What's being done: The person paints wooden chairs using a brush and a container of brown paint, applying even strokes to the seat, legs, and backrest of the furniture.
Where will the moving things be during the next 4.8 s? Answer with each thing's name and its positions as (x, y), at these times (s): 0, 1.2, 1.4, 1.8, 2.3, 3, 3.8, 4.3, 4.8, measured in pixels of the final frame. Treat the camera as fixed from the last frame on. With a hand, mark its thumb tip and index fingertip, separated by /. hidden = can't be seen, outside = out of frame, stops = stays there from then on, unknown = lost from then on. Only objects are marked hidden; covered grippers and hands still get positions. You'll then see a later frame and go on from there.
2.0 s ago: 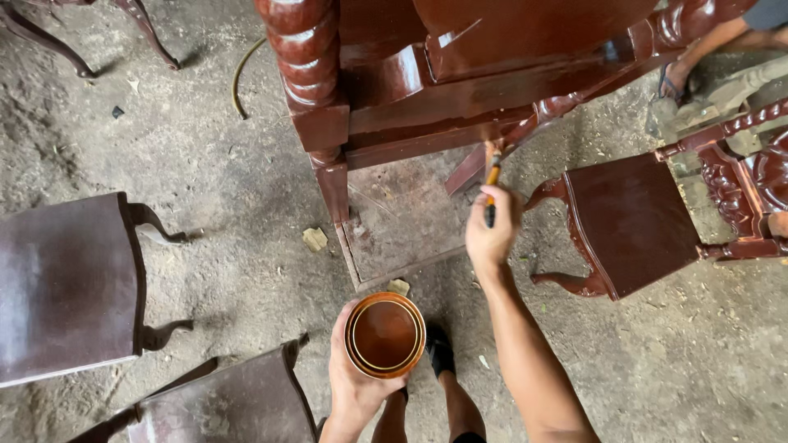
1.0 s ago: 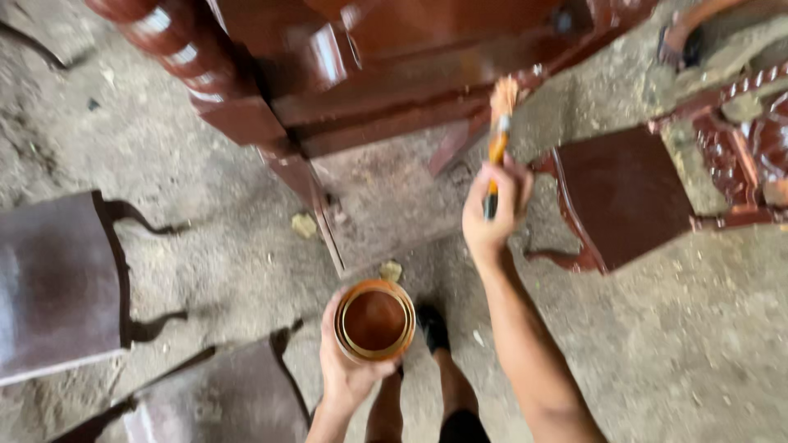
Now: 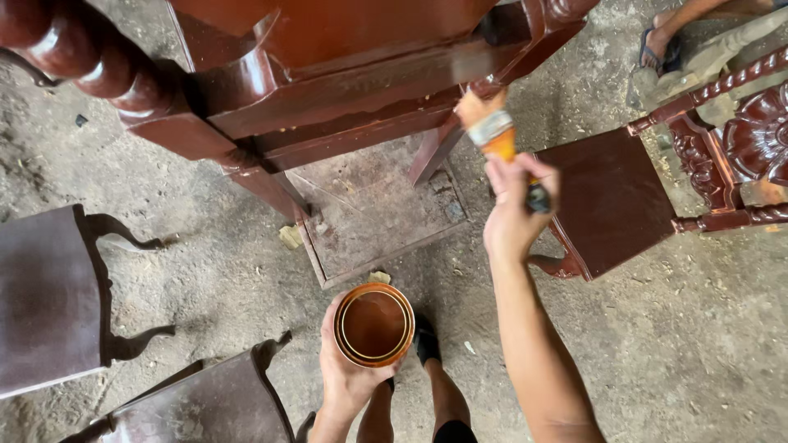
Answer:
open can of brown paint: (373, 325) (381, 316) (384, 317) (388, 324) (389, 357) (380, 414) outside outside (384, 429)
orange-handled paintbrush: (500, 145) (421, 192) (431, 190) (472, 174) (551, 295) outside outside outside outside
left hand: (405, 359)/(341, 299) (414, 346)/(340, 300) (416, 347)/(341, 304) (416, 357)/(341, 313) (418, 393)/(344, 338) outside/(334, 385) outside/(335, 417) outside/(340, 413) outside/(344, 399)
right hand: (523, 166)/(526, 163) (440, 217)/(427, 208) (445, 207)/(438, 201) (496, 201)/(492, 199) (554, 262)/(552, 258) outside outside outside (443, 437)/(451, 432)

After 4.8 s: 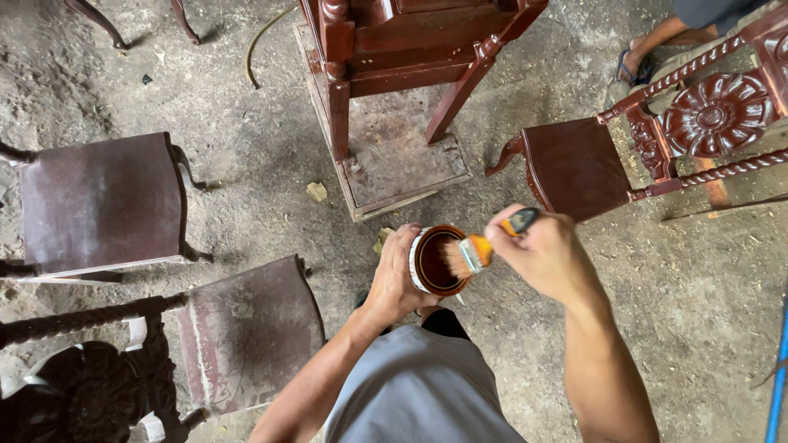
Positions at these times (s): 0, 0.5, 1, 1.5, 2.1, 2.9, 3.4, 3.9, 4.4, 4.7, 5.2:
open can of brown paint: (440, 261) (424, 210) (400, 182) (381, 189) (371, 193) (377, 191) (376, 187) (375, 185) (379, 191) (381, 191) (397, 179)
orange-handled paintbrush: (484, 247) (514, 221) (471, 195) (459, 110) (449, 107) (434, 125) (433, 133) (418, 141) (428, 144) (439, 135) (468, 152)
left hand: (436, 295)/(416, 228) (436, 242)/(404, 185) (424, 207)/(372, 163) (399, 213)/(355, 166) (388, 215)/(348, 171) (393, 215)/(353, 170) (393, 209)/(351, 169) (395, 205)/(351, 165) (398, 211)/(355, 171) (399, 212)/(355, 170) (420, 200)/(371, 164)
right hand: (493, 228)/(497, 233) (534, 210)/(531, 209) (489, 191)/(483, 188) (451, 128)/(454, 117) (435, 122)/(435, 109) (423, 142)/(426, 134) (421, 148)/(423, 140) (411, 162)/(414, 147) (421, 164)/(424, 153) (432, 152)/(435, 145) (476, 162)/(478, 157)

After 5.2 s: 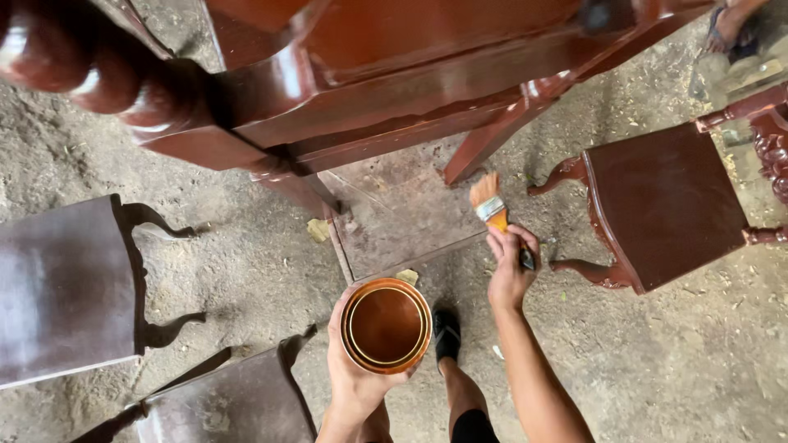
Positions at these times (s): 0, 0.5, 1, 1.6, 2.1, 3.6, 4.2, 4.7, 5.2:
open can of brown paint: (385, 325) (424, 331) (430, 350) (429, 344) (419, 346) (454, 351) (399, 381) (402, 367) (397, 358)
orange-handled paintbrush: (497, 218) (523, 179) (491, 170) (519, 179) (533, 136) (540, 199) (403, 181) (498, 202) (567, 187)
left hand: (419, 369)/(349, 294) (466, 363)/(388, 302) (475, 367)/(426, 325) (474, 354)/(409, 324) (466, 361)/(388, 319) (508, 365)/(409, 339) (452, 396)/(359, 360) (446, 400)/(360, 344) (436, 384)/(360, 336)
right hand: (508, 232)/(512, 225) (539, 202)/(537, 193) (495, 198)/(497, 191) (529, 191)/(529, 180) (525, 162)/(532, 148) (572, 210)/(564, 197) (427, 218)/(424, 213) (513, 241)/(515, 230) (588, 217)/(587, 202)

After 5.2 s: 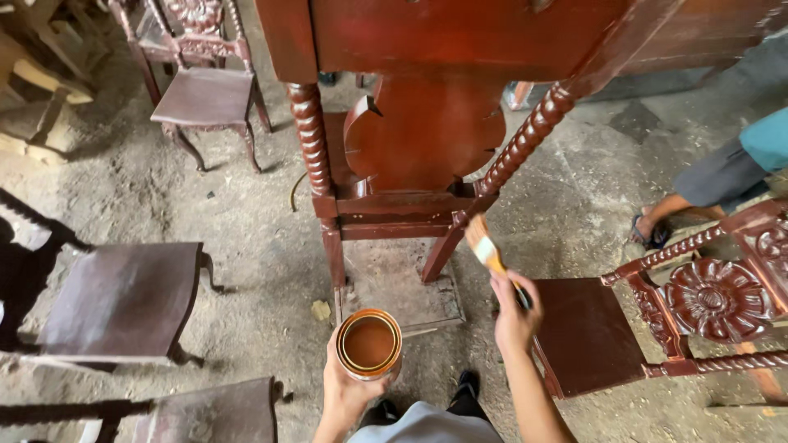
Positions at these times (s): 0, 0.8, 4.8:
open can of brown paint: (369, 345) (405, 324) (353, 333)
orange-handled paintbrush: (495, 262) (703, 56) hidden
left hand: (392, 370)/(349, 323) (430, 355)/(390, 300) (369, 378)/(347, 302)
right hand: (506, 282)/(507, 274) (690, 101)/(699, 103) unknown

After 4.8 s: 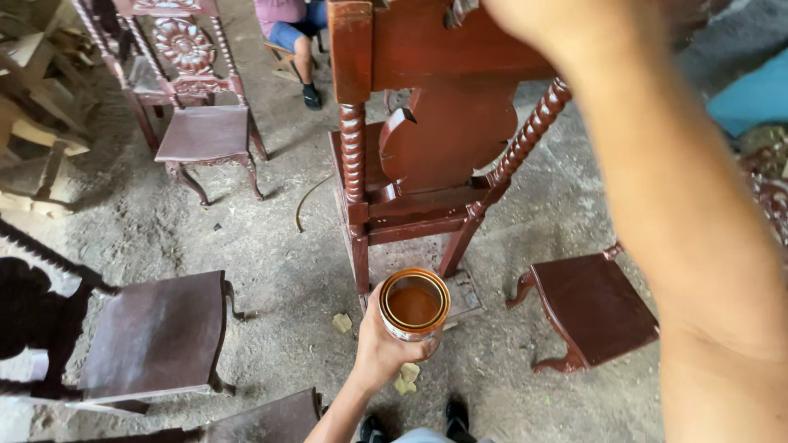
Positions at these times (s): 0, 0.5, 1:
open can of brown paint: (414, 305) (414, 287) (414, 270)
left hand: (435, 340)/(403, 281) (435, 360)/(391, 300) (432, 382)/(390, 321)

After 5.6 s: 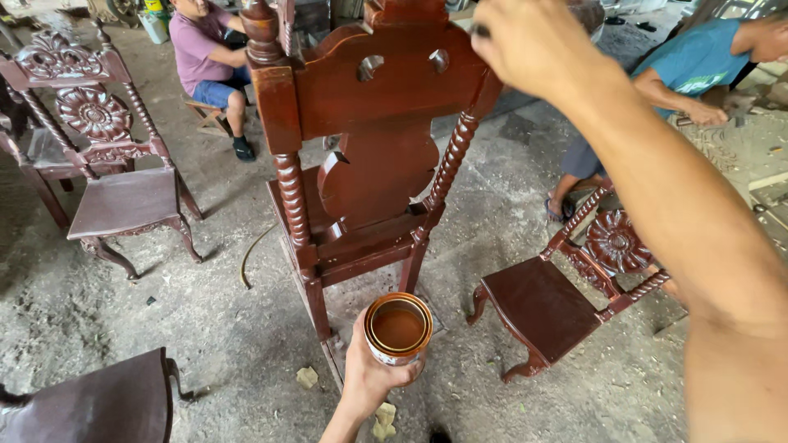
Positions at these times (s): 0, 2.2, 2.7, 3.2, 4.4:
open can of brown paint: (398, 329) (448, 322) (454, 320) (450, 310) (520, 285)
orange-handled paintbrush: (480, 31) hidden (519, 60) (495, 273) (576, 257)
left hand: (420, 363)/(384, 306) (473, 351)/(429, 297) (480, 352)/(437, 299) (483, 338)/(440, 296) (546, 308)/(499, 271)

